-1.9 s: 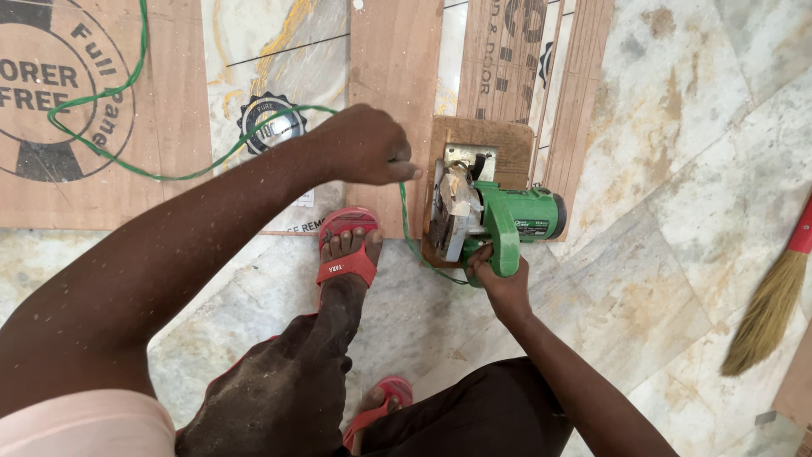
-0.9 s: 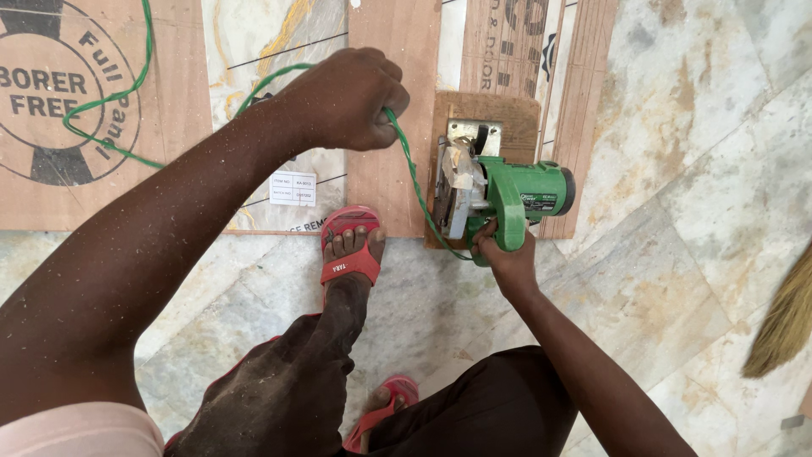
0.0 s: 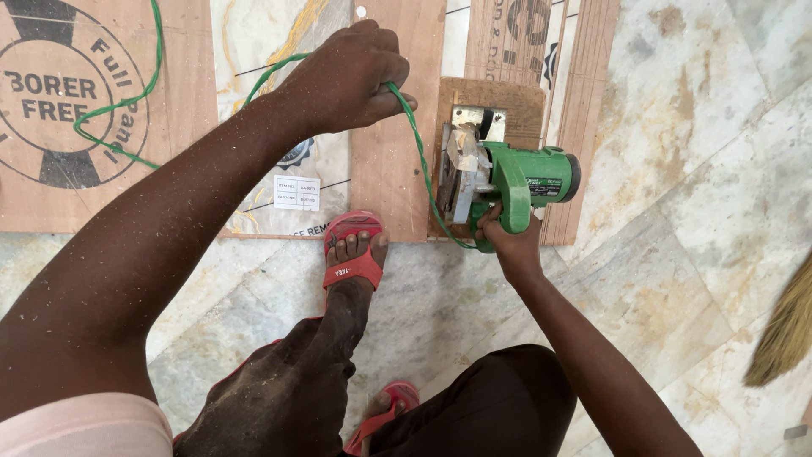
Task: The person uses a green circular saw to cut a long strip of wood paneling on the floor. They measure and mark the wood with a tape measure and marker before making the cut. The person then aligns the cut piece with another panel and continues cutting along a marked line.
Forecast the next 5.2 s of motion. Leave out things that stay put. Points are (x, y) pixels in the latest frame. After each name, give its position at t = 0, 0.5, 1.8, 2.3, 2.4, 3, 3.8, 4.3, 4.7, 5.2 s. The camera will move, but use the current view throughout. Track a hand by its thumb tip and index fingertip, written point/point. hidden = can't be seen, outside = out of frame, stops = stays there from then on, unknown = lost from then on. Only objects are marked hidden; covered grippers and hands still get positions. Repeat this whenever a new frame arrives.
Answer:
green circular saw: (501, 173) (504, 164) (508, 148) (514, 151) (514, 150) (516, 142) (514, 132) (515, 129) (514, 124) (515, 115)
green power cord: (279, 63) (268, 65) (262, 29) (251, 8) (254, 9) (252, 22) (249, 43) stops
left hand: (408, 110)/(374, 94) (399, 89)/(382, 68) (365, 86)/(353, 68) (332, 87)/(331, 64) (340, 84)/(331, 65) (349, 92)/(339, 57) (404, 114)/outside (397, 118)/outside (391, 101)/outside (393, 99)/outside
right hand: (487, 222)/(488, 220) (489, 213)/(489, 211) (496, 200)/(497, 197) (498, 200)/(501, 195) (498, 199)/(501, 195) (499, 194)/(501, 190) (499, 187)/(502, 183) (498, 182)/(501, 177) (498, 178)/(500, 175) (496, 171)/(498, 169)

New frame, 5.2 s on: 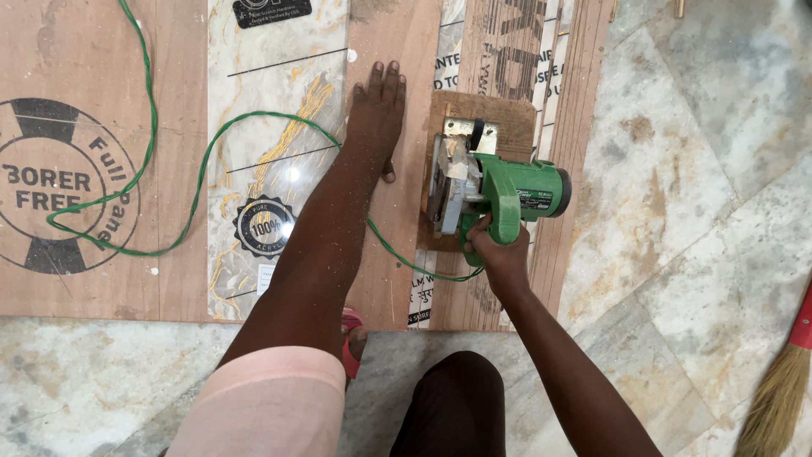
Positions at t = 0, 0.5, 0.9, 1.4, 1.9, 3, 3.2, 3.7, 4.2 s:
green circular saw: (492, 184) (493, 177) (494, 172) (495, 165) (495, 159) (498, 148) (500, 148) (499, 145) (505, 132)
left hand: (384, 160)/(400, 77) (381, 164)/(399, 75) (391, 129)/(400, 74) (392, 127)/(399, 74) (387, 143)/(398, 76) (390, 122)/(405, 61) (388, 123)/(403, 67) (389, 115)/(406, 58) (396, 91)/(410, 44)
right hand: (475, 233)/(477, 231) (477, 225)/(478, 221) (476, 220)/(479, 216) (477, 212)/(479, 208) (477, 205)/(480, 202) (479, 194)/(482, 191) (479, 192)/(482, 190) (480, 189)/(483, 187) (484, 180)/(487, 178)

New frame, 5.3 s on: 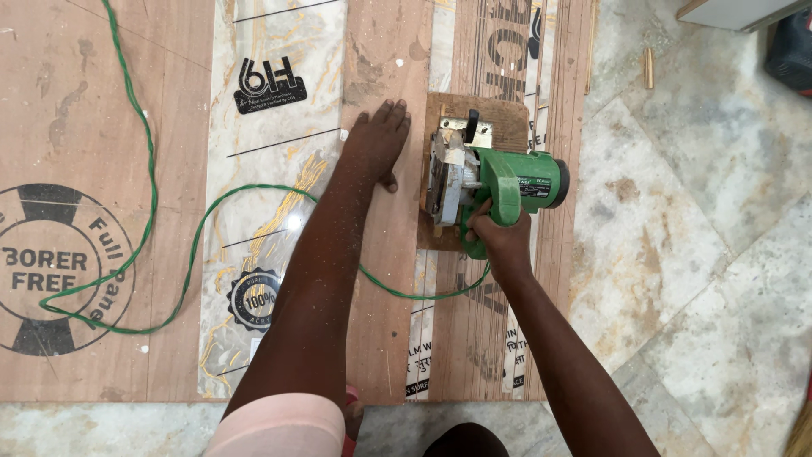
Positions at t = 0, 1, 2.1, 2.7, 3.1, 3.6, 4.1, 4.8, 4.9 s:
green circular saw: (491, 176) (488, 164) (483, 133) (485, 120) (485, 113) (484, 105) (484, 94) (485, 77) (486, 71)
left hand: (384, 188)/(404, 115) (392, 159)/(397, 91) (386, 152)/(401, 66) (385, 151)/(401, 64) (386, 148)/(402, 62) stops
right hand: (476, 218)/(476, 217) (473, 205)/(474, 205) (468, 175)/(470, 174) (465, 165)/(468, 163) (468, 159)/(470, 157) (467, 151)/(471, 146) (470, 141)/(473, 134) (470, 123)/(473, 118) (470, 118)/(473, 113)

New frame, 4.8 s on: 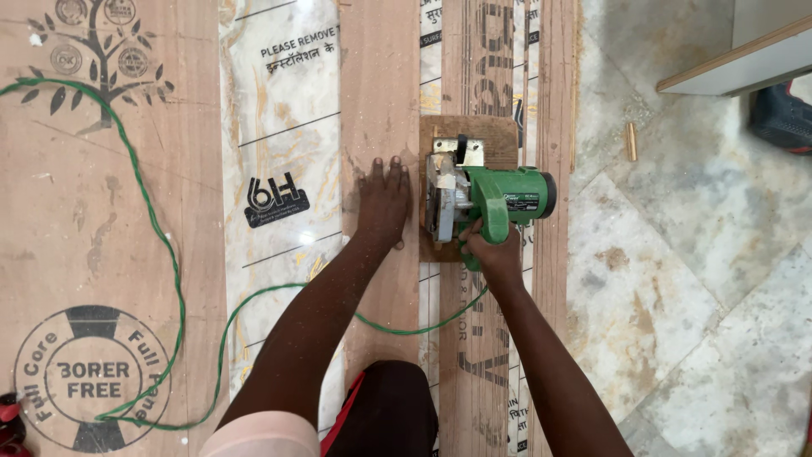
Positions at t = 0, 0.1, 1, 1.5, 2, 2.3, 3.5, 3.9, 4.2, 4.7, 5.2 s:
green circular saw: (481, 194) (482, 190) (478, 157) (477, 139) (480, 123) (481, 108) (479, 85) (478, 77) (478, 71) (482, 141) (493, 160)
left hand: (395, 245)/(402, 166) (394, 241)/(401, 165) (395, 77)/(390, 35) (399, 78)/(396, 36) (400, 72)/(397, 33) (400, 65)/(398, 28) (401, 67)/(398, 30) (401, 67)/(397, 31) (400, 69)/(396, 31) (404, 138)/(400, 99) (411, 155)/(408, 118)
right hand: (471, 237)/(473, 232) (470, 232)/(473, 227) (462, 202)/(464, 197) (464, 184)/(465, 180) (469, 168)/(469, 164) (470, 153)/(469, 149) (472, 126)/(470, 124) (470, 118)/(469, 115) (471, 114)/(471, 112) (477, 191)/(478, 186) (485, 210)/(485, 205)

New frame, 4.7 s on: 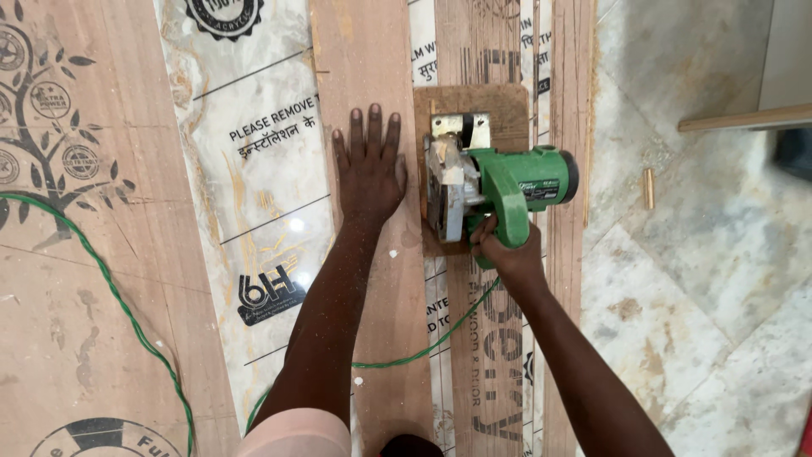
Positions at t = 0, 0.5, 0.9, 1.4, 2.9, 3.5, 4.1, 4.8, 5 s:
green circular saw: (490, 178) (502, 195) (500, 186) (507, 168) (502, 137) (500, 124) (500, 115) (502, 104) (505, 103)
left hand: (401, 157)/(393, 114) (410, 176)/(403, 136) (401, 155)/(398, 119) (399, 65)/(380, 30) (401, 74)/(386, 32) (400, 75)/(386, 34) (403, 78)/(392, 48) (398, 58)/(389, 23) (402, 62)/(389, 25)
right hand: (484, 237)/(484, 230) (492, 253)/(492, 247) (487, 245)/(492, 235) (490, 230)/(494, 223) (485, 197)/(490, 190) (488, 180)/(488, 174) (487, 171)/(488, 165) (487, 158)/(489, 153) (488, 157)/(490, 152)

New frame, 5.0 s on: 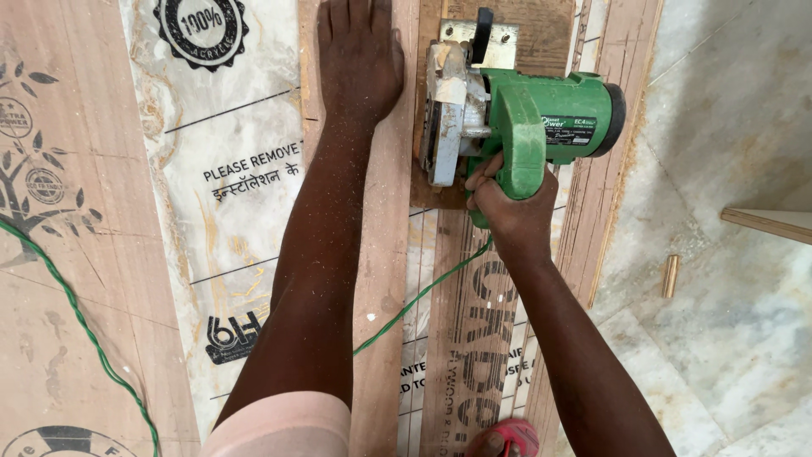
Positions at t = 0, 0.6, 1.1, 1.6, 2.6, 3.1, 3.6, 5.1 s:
green circular saw: (511, 114) (514, 97) (516, 71) (519, 54) (514, 31) (517, 11) outside outside
left hand: (394, 32)/outside (393, 30)/outside (393, 27)/outside (391, 27)/outside (389, 36)/outside (389, 34)/outside (389, 33)/outside (391, 54)/outside
right hand: (482, 181)/(485, 175) (485, 167)/(485, 159) (482, 141)/(488, 139) (478, 111)/(491, 121) (479, 87)/(492, 93) (482, 73)/(492, 78) (482, 57)/(492, 62) (482, 31)/(491, 37)

